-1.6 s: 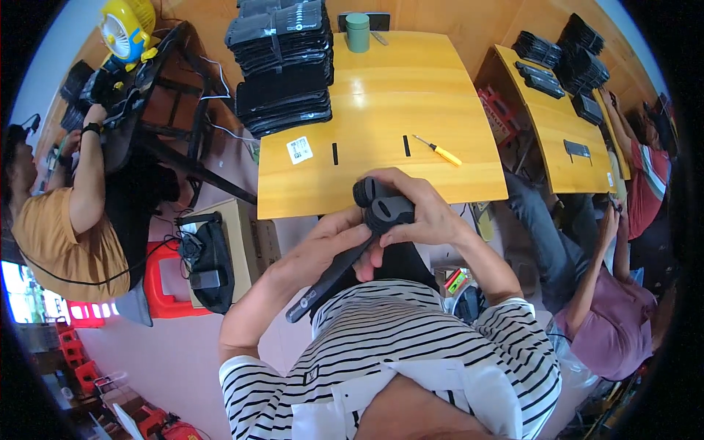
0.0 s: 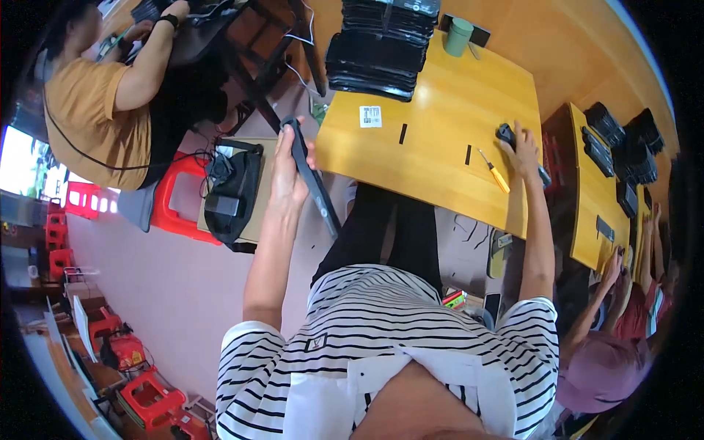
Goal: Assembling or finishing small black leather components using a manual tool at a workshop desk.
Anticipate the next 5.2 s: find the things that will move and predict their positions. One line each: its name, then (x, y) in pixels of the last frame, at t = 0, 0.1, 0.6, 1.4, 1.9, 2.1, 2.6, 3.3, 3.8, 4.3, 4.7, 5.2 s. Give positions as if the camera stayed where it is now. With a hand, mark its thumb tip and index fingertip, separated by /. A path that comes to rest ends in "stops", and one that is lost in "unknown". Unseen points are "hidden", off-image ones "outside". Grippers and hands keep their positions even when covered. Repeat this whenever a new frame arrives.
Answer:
bundle of black straps: (311, 179) (312, 172) (343, 157) (323, 150) (322, 136) (359, 150) (334, 138) (332, 142) (354, 143) (330, 124) (312, 128) (313, 128)
yellow-handled awl: (495, 173) (495, 173) (495, 173) (492, 173) (412, 184) (414, 183) (383, 173) (381, 182) (402, 191) (427, 168) (395, 176) (402, 179)
left hand: (287, 126)/(303, 119) (282, 128)/(297, 122) (342, 163)/(353, 158) (335, 151)/(347, 149) (350, 148)/(357, 142) (381, 184)/(385, 172) (352, 160)/(359, 149) (354, 166)/(361, 156) (377, 176)/(384, 163) (348, 136)/(360, 132) (345, 139)/(340, 128) (359, 148)/(352, 131)
right hand: (499, 143)/(513, 125) (492, 138)/(503, 119) (364, 200)/(363, 179) (488, 171)/(492, 165) (416, 188)/(407, 174) (414, 189)/(411, 173) unknown

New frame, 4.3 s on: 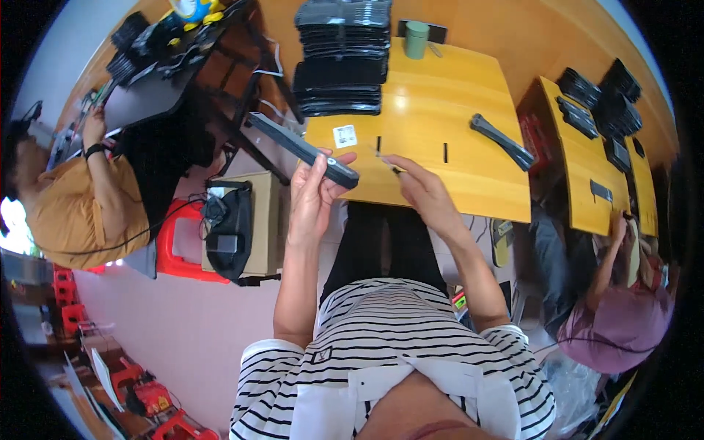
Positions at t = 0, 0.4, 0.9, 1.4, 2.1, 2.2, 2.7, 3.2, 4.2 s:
bundle of black straps: (303, 150) (288, 156) (288, 156) (285, 155) (278, 174) (282, 187) (279, 165) (323, 158) (350, 161)
yellow-handled awl: (400, 173) (368, 187) (380, 187) (378, 185) (380, 185) (378, 187) (377, 184) (387, 196) (398, 203)
left hand: (321, 158)/(332, 152) (319, 161)/(314, 151) (333, 167)/(325, 152) (338, 168)/(327, 153) (352, 169)/(335, 153) (352, 172)/(336, 156) (348, 171)/(336, 157) (345, 176)/(351, 167) (362, 181)/(371, 179)
right hand: (399, 184)/(387, 170) (375, 196)/(362, 174) (378, 197)/(359, 165) (379, 194)/(358, 166) (376, 192)/(360, 163) (373, 194)/(359, 165) (375, 190)/(361, 166) (395, 198)/(365, 178) (395, 209)/(374, 190)

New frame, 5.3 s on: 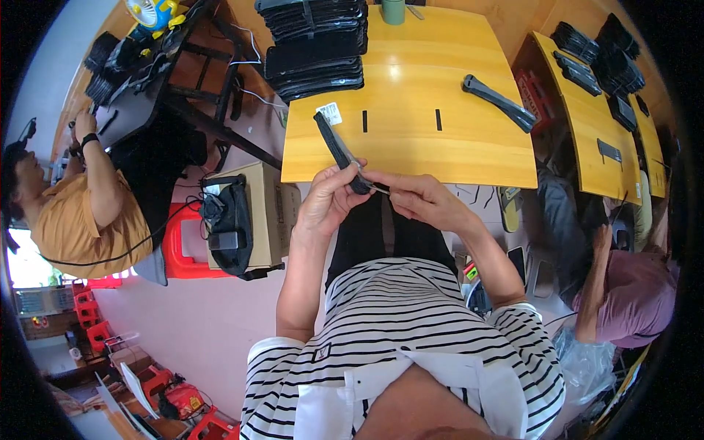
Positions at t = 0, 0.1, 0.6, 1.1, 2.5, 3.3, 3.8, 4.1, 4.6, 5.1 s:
bundle of black straps: (340, 152) (339, 153) (326, 150) (329, 149) (395, 188) (407, 162) (413, 177) (310, 165) (316, 142) (313, 139)
yellow-handled awl: (391, 195) (390, 196) (383, 191) (388, 189) (435, 192) (442, 156) (513, 92) (547, 60) (520, 135) (476, 157)
single black strap with logo: hidden hidden hidden hidden (408, 198) (415, 175) (482, 45) (485, 58) (461, 148) (430, 163)
left hand: (347, 163)/(362, 160) (348, 165)/(361, 161) (347, 167)/(353, 158) (357, 178)/(358, 159) (392, 237)/(407, 201) (400, 189)/(414, 193) (382, 242)/(400, 230) (306, 188)/(329, 194) (317, 155)/(313, 151) (387, 161)/(378, 138)
right hand: (394, 199)/(368, 170) (393, 199)/(367, 173) (383, 192)/(361, 169) (384, 190)/(366, 172) (422, 200)/(425, 201) (423, 156)/(424, 164) (512, 29)/(514, 36) (538, 24)/(535, 30) (514, 117)/(508, 117) (457, 159)/(454, 139)

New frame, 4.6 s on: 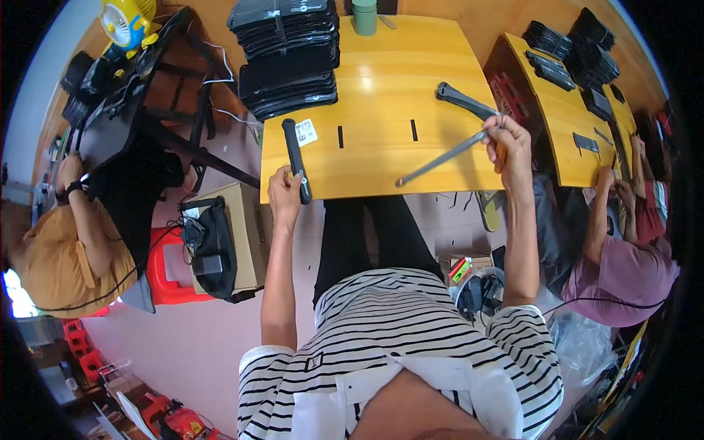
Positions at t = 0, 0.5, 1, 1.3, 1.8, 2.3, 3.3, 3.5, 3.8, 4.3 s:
bundle of black straps: (296, 159) (292, 158) (292, 158) (292, 158) (292, 158) (292, 158) (292, 158) (292, 158) (292, 158) (285, 170)
yellow-handled awl: (500, 143) (459, 169) (452, 182) (432, 135) (429, 117) (430, 119) (428, 116) (420, 117) (473, 78) (361, 202)
single black strap with logo: (442, 159) (413, 177) (388, 184) (372, 140) (373, 127) (374, 128) (375, 126) (369, 129) (375, 124) (375, 124)
left hand: (297, 173)/(293, 169) (370, 178)/(359, 155) (354, 190)/(355, 191) (337, 140)/(338, 144) (337, 125)/(335, 134) (338, 127)/(333, 133) (333, 127)/(325, 127) (323, 130)/(318, 131) (281, 141)/(274, 147) (289, 171)/(286, 182)
right hand: (494, 126)/(488, 126) (439, 172)/(436, 153) (433, 176)/(433, 172) (417, 138)/(418, 138) (418, 122)/(417, 123) (418, 123)/(419, 122) (418, 121)/(418, 120) (414, 120)/(414, 122) (475, 52)/(470, 51) (352, 201)/(348, 194)

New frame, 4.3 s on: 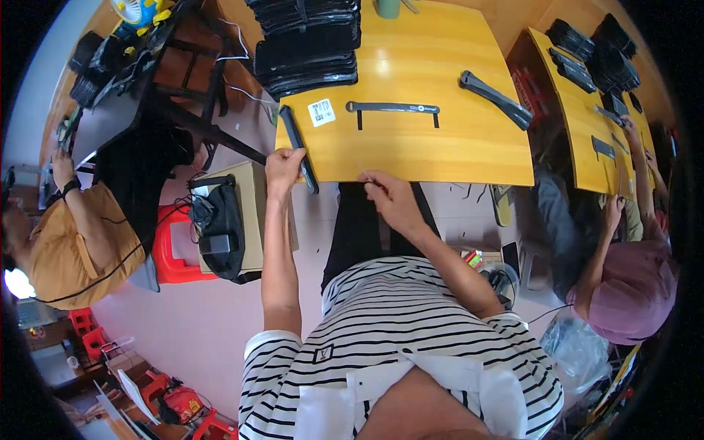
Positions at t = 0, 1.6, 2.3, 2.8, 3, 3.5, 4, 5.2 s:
bundle of black straps: (298, 150) (267, 185) (313, 238) (275, 184) (285, 173) (321, 168) (332, 173) (338, 168)
yellow-handled awl: (376, 186) (364, 197) (373, 207) (381, 198) (378, 197) (372, 204) (383, 208) (395, 210)
left hand: (302, 151)/(298, 162) (329, 179)/(318, 165) (340, 186)/(332, 171) (335, 179)/(334, 165) (328, 182)/(333, 169) (331, 177)/(347, 179) (347, 186)/(359, 182) (367, 207)/(370, 180)
right hand: (367, 184)/(363, 177) (364, 198)/(347, 170) (366, 188)/(352, 163) (374, 188)/(358, 173) (376, 194)/(361, 179) (379, 207)/(356, 190) (388, 212)/(363, 189) (392, 205)/(373, 194)

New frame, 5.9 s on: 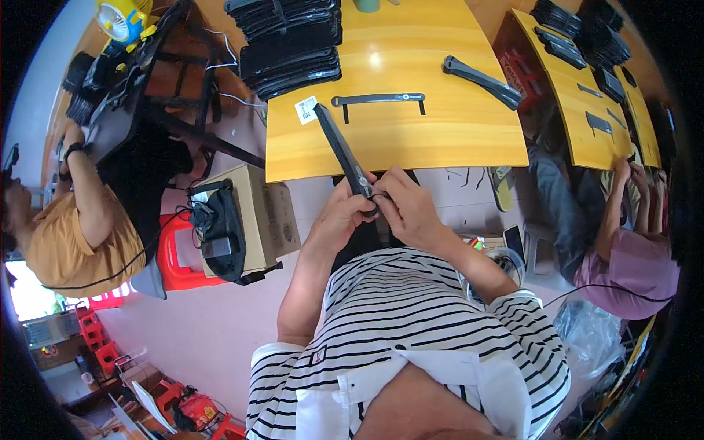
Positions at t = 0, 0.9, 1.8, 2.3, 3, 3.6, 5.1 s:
bundle of black straps: (344, 158) (420, 196) (300, 137) (289, 143) stops
yellow-handled awl: hidden (490, 73) (507, 124) (489, 150) (460, 136) (438, 100) (442, 100)
single black strap with logo: hidden (459, 119) (468, 138) (442, 160) (401, 160) (377, 109) (381, 108)
left hand: (372, 201)/(376, 180) (407, 222)/(406, 236) (313, 159)/(299, 154) (301, 157)/(287, 159) (368, 177)/(370, 171) (339, 107)/(340, 110) (338, 107)/(335, 111)
right hand: (381, 197)/(381, 190) (482, 67)/(480, 70) (494, 123)/(491, 122) (472, 153)/(473, 153) (451, 149)/(442, 139) (425, 107)/(426, 105) (426, 106)/(429, 103)

